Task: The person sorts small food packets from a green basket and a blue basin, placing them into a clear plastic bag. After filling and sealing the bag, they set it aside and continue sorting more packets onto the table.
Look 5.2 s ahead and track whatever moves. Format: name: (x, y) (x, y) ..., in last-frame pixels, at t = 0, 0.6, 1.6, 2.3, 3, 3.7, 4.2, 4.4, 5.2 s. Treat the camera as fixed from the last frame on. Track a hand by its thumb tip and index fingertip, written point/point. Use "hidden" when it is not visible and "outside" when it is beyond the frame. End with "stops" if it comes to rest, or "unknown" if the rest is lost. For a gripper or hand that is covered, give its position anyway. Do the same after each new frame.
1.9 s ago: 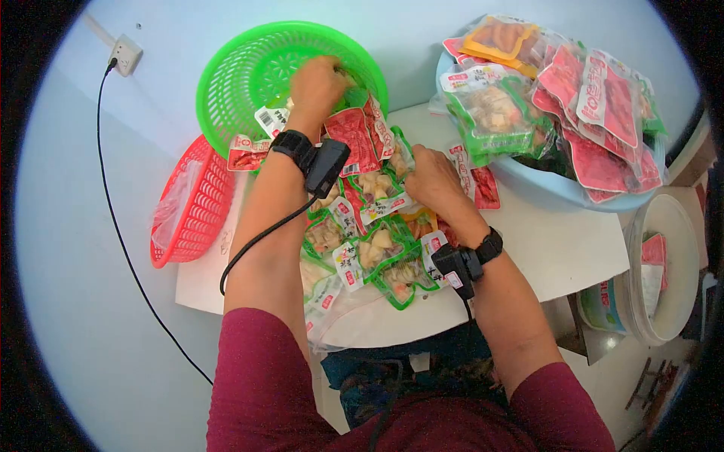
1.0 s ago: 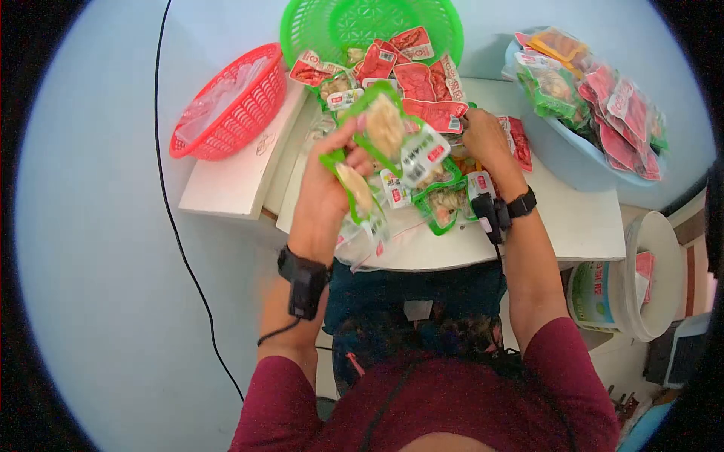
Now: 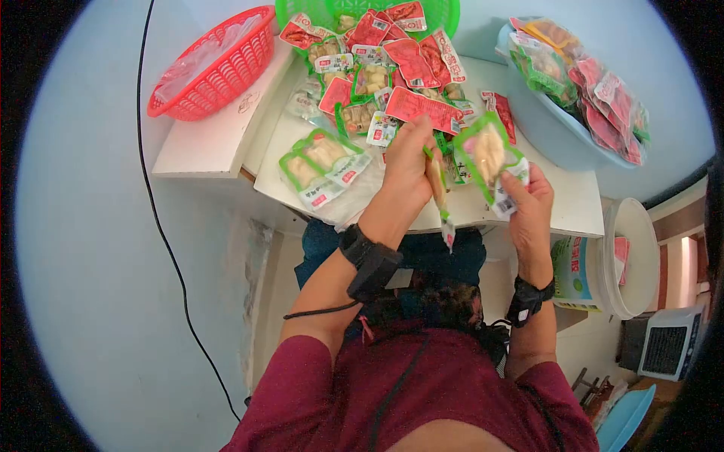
green-edged snack packet with white label: (492, 162) (529, 192) (431, 253) (384, 224) (322, 189) (301, 175) (307, 177) stops
green-edged snack packet with white label: (439, 192) (477, 160) stops
clear zip bag with green packets: (334, 175) (334, 175) (338, 181) (332, 181) (321, 182) (315, 184) (335, 183) (343, 182) (343, 181)
left hand: (426, 113)/(425, 126) (452, 121)/(443, 103) (353, 212)/(354, 204) (361, 221)/(363, 209) (358, 219)/(357, 206) (344, 219)/(342, 206) (345, 217)/(345, 200) (351, 220)/(351, 204) (367, 219)/(364, 201)
right hand: (504, 173)/(506, 163) (544, 205)/(547, 198) (453, 254)/(447, 236) (404, 234)/(395, 207) (350, 200)/(340, 180) (323, 193)/(337, 171) (333, 206)/(337, 202) (382, 216)/(375, 207) (481, 199)/(493, 169)

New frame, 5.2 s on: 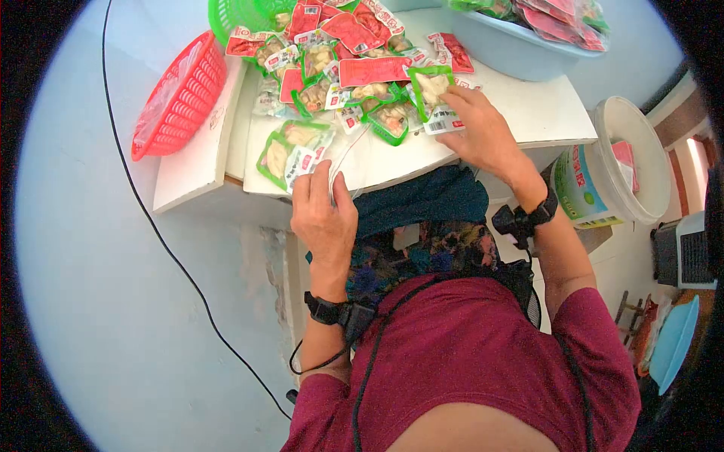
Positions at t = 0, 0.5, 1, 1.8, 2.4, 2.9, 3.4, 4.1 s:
green-edged snack packet with white label: (434, 97) (438, 99) (438, 99) (442, 134) (447, 142) (449, 150) (414, 207) (307, 157)
clear zip bag with green packets: (311, 154) (314, 159) (307, 161) (300, 176) (302, 180) (297, 181) (290, 185) (276, 190)
left hand: (337, 178)/(328, 162) (338, 185)/(330, 159) (334, 176)/(331, 162) (325, 192)/(322, 188) (324, 194)/(320, 189) (336, 196)/(331, 193) (343, 194)/(337, 185) (335, 192)/(328, 182)
right hand: (446, 128)/(447, 97) (461, 129)/(481, 119) (453, 123)/(471, 119) (473, 141)/(471, 133) (478, 153)/(492, 146) (475, 153)/(470, 148) (449, 202)/(437, 182) (339, 163)/(327, 141)

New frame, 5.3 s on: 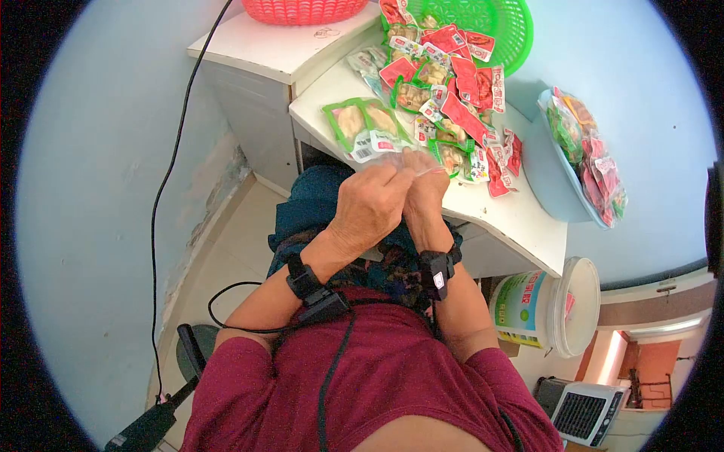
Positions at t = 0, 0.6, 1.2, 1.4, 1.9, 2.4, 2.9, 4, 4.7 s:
clear zip bag with green packets: (376, 138) (375, 135) (393, 153) (396, 155) (396, 148) (396, 139) (328, 248) (344, 257) (355, 261)
left hand: (404, 184)/(409, 174) (403, 187)/(409, 177) (369, 204)/(375, 189) (356, 206)/(379, 189) (383, 199)/(405, 182) (342, 97)/(355, 90) (262, 228)/(270, 234) (326, 259)/(328, 243) (333, 248)/(331, 244)
right hand: (406, 152)/(407, 153) (395, 152)/(404, 134) (440, 181)/(437, 174) (468, 184)/(469, 170) (454, 179)/(450, 164) (479, 126)/(475, 124) (371, 231)/(373, 237) (359, 226)/(365, 235) (367, 250)/(372, 243)

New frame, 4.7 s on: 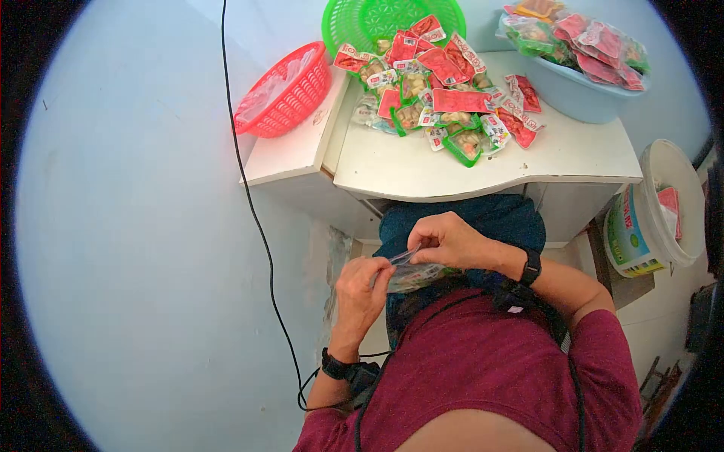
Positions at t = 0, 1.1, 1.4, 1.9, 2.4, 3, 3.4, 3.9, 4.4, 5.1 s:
clear zip bag with green packets: (413, 271) (408, 269) (402, 273) (395, 281) (400, 278) (400, 288) (400, 293) (405, 285) (401, 291) (394, 286)
left hand: (391, 269)/(386, 266) (379, 285)/(375, 281) (362, 290)/(360, 288) (357, 288)/(354, 286) (357, 299)/(356, 300) (383, 287)/(378, 284) (385, 289)/(381, 289) (381, 293)/(376, 294) (374, 297)/(369, 295) (340, 295)/(337, 290)
right hand: (414, 259)/(417, 251) (412, 245)/(416, 245) (412, 244)/(415, 248) (404, 248)/(409, 253) (411, 243)/(415, 249) (399, 264)/(404, 265) (399, 279)/(402, 273) (416, 258)/(415, 249) (403, 271)/(408, 271) (403, 258)/(414, 265)

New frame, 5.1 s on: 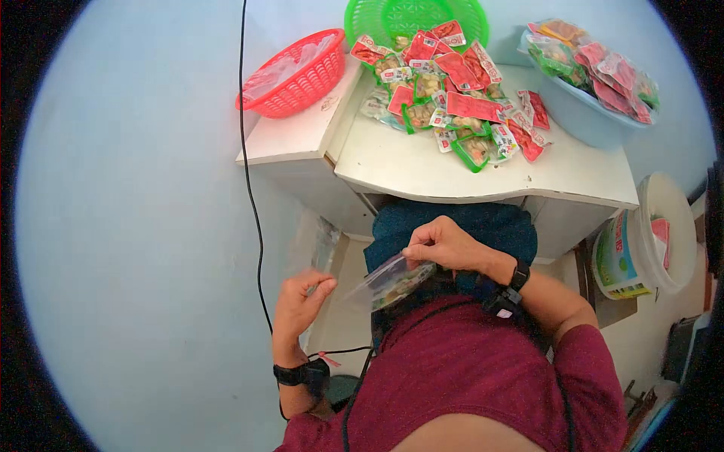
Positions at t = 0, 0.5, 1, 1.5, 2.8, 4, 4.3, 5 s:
clear zip bag with green packets: (393, 282) (399, 289) (400, 283) (395, 279) (399, 280) (426, 256) (600, 186) (664, 225)
left hand: (334, 287)/(331, 282) (376, 284)/(374, 280) (376, 286)/(374, 284) (371, 284)/(369, 283) (386, 270)/(386, 269) (384, 267)/(398, 245) (411, 263)/(434, 250) (321, 278)/(342, 265)
right hand: (405, 254)/(414, 263) (398, 267)/(404, 273) (404, 257)/(406, 260) (406, 255)/(400, 254) (426, 283)/(401, 259) (471, 244)/(471, 249) (634, 195)/(625, 197) (675, 220)/(673, 228)

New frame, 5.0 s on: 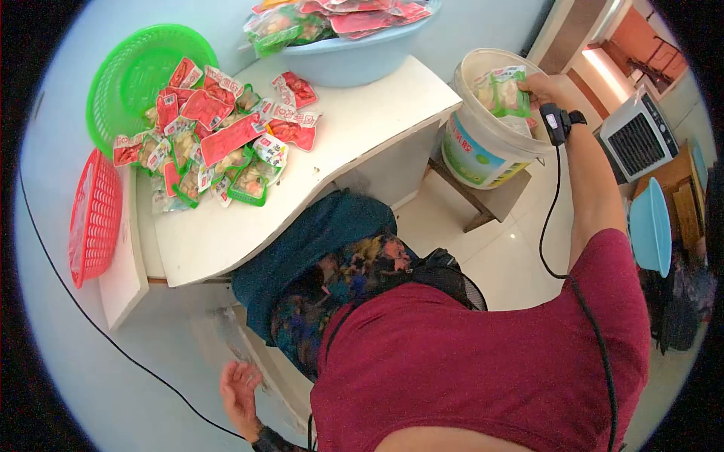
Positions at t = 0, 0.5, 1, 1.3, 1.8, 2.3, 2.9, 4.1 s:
left hand: (225, 389)/(231, 362) (191, 439)/(187, 415) (217, 421)/(212, 400) (181, 405)/(178, 384) (193, 255)/(204, 245) (221, 235)/(232, 233) (192, 247)/(205, 236) (154, 302)/(164, 292)
right hand: (516, 83)/(519, 91) (502, 78)/(504, 74) (346, 95)/(346, 91) (247, 182)/(248, 176) (240, 198)/(239, 195) (235, 207)/(237, 206) stops

